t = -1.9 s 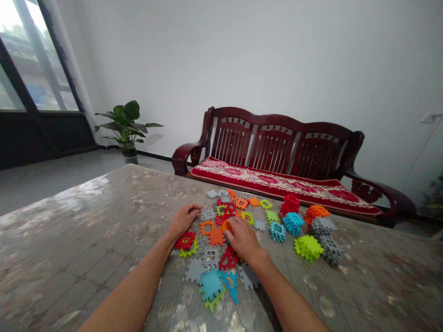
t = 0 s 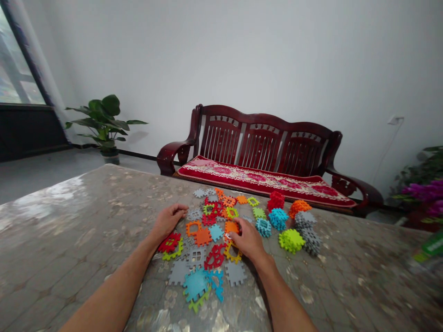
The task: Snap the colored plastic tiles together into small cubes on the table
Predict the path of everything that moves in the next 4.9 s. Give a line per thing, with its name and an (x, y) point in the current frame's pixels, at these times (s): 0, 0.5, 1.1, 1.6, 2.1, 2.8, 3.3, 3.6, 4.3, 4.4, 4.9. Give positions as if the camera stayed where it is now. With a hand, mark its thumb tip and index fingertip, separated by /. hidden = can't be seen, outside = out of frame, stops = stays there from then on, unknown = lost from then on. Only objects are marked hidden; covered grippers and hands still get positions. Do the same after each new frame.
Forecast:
small orange tile: (232, 227) (233, 225) (237, 222) (241, 215) (247, 201) (245, 198) stops
lime green frame tile: (253, 201) (253, 201) (253, 201) (253, 201) (253, 201) (252, 202) (251, 203) (249, 203) (243, 205) (242, 205) (286, 238)
right hand: (233, 233)/(232, 220) (235, 232)/(237, 215) (239, 228)/(242, 214) (243, 222)/(246, 206) (248, 204)/(251, 193) (257, 202)/(251, 196) (251, 204)/(252, 201) unknown

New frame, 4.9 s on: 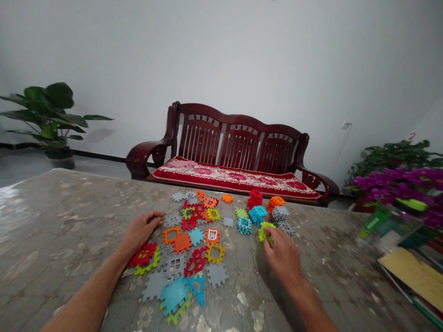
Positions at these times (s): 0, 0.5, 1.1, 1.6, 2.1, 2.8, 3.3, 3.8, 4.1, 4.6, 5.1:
small orange tile: (227, 198) (227, 198) (227, 198) (228, 200) (232, 202) (239, 206) stops
left hand: (163, 218)/(165, 217) (163, 218)/(164, 217) (163, 218)/(165, 217) (161, 219)/(164, 218) (162, 219)/(165, 217) (163, 219)/(166, 217) (168, 221)/(170, 219) stops
right hand: (268, 241)/(262, 232) (280, 237)/(273, 230) (234, 206)/(228, 197) (229, 203)/(225, 200) (234, 207)/(227, 203) (223, 248)/(215, 241) (225, 244)/(219, 236) (216, 234)/(216, 229) (212, 237)/(216, 232) (214, 235)/(214, 230) (210, 238)/(209, 237)

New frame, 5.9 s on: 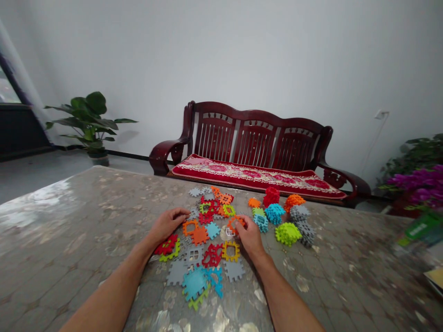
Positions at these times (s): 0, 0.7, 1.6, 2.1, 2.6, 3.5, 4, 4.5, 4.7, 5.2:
orange frame tile: (236, 223) (231, 224) (229, 225) stops
left hand: (187, 216)/(189, 215) (188, 217)/(190, 216) (187, 217)/(190, 215) (188, 217)/(190, 216) (188, 216)/(190, 215) (186, 225)/(189, 220) (180, 220)/(185, 216) (191, 223)/(183, 218) stops
right hand: (236, 222)/(234, 219) (239, 220)/(235, 217) (239, 231)/(228, 223) (232, 230)/(230, 218) (231, 230)/(231, 216) (234, 227)/(228, 221) stops

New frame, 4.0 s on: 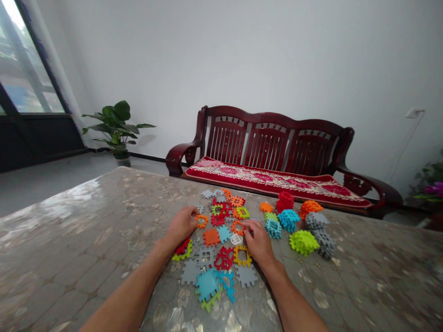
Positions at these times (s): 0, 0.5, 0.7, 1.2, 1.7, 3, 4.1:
orange frame tile: (201, 221) (202, 220) (202, 221) (202, 223) (216, 221) (278, 201) (310, 205)
left hand: (193, 220)/(198, 217) (203, 224)/(196, 218) (203, 228)/(200, 212) (204, 227)/(198, 221) (217, 227)/(214, 214) (200, 209)/(198, 202) (191, 213)/(193, 212)
right hand: (247, 231)/(240, 225) (247, 231)/(239, 226) (247, 231)/(239, 226) (246, 231)/(239, 227) (244, 231)/(239, 223) (275, 207)/(280, 198) (314, 202)/(318, 197)

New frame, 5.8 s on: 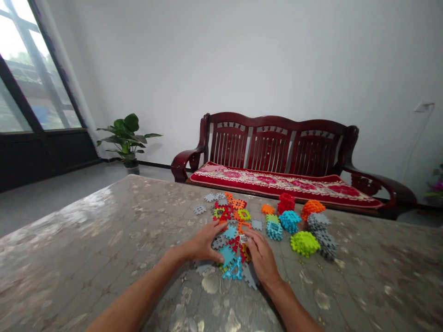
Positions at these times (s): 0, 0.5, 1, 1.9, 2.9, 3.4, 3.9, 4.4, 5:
solid blue square tile: (227, 255) (227, 256) (227, 256) (227, 256) (234, 276) (231, 252) (229, 257) stops
blue triangle tile: (234, 269) (230, 261) stops
left hand: (222, 266)/(227, 226) (229, 199)/(225, 193) (230, 203)/(226, 198) (239, 210)/(240, 204) (232, 299)/(246, 261) (225, 251)/(231, 236) (204, 208)/(206, 204) (191, 212)/(193, 207) (193, 217)/(197, 213)
right hand: (250, 239)/(243, 233) (251, 238)/(244, 235) (250, 239)/(244, 233) (249, 243)/(243, 237) (253, 237)/(246, 234) (252, 237)/(247, 231) (245, 235)/(239, 229) (254, 232)/(248, 229) (244, 247)/(243, 234)

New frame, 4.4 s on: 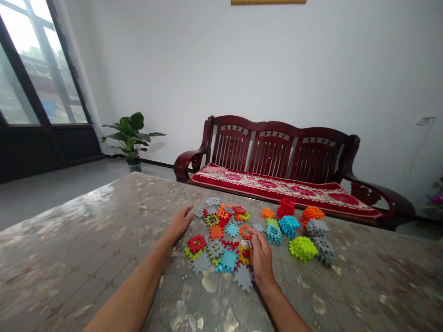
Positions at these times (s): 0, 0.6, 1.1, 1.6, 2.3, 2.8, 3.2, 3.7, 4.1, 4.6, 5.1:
yellow frame tile: (245, 255) (245, 255) hidden hidden hidden (246, 259) (244, 261) (242, 258) (242, 235) (241, 237) (244, 238)
solid gray square tile: (244, 277) (244, 277) (244, 277) (244, 277) (244, 277) (243, 278) (240, 264) (237, 248) (235, 237) (237, 241) (237, 241)
solid blue square tile: (229, 259) (229, 259) (229, 259) (229, 259) (237, 234) (233, 233) (233, 233) (233, 233) hidden hidden hidden
blue triangle tile: (231, 261) (231, 261) (231, 261) (231, 261) (231, 261) (231, 261) (220, 251) stops
left hand: (193, 212)/(195, 207) (195, 217)/(199, 213) stops
right hand: (254, 235)/(248, 231) (244, 249)/(243, 236) (231, 272)/(228, 245) (231, 268)/(228, 250) (239, 245)/(240, 226) (246, 296)/(239, 247) (250, 273)/(238, 247) (245, 267)/(235, 249) (245, 243)/(246, 226) (243, 249)/(242, 232) (249, 245)/(244, 237)

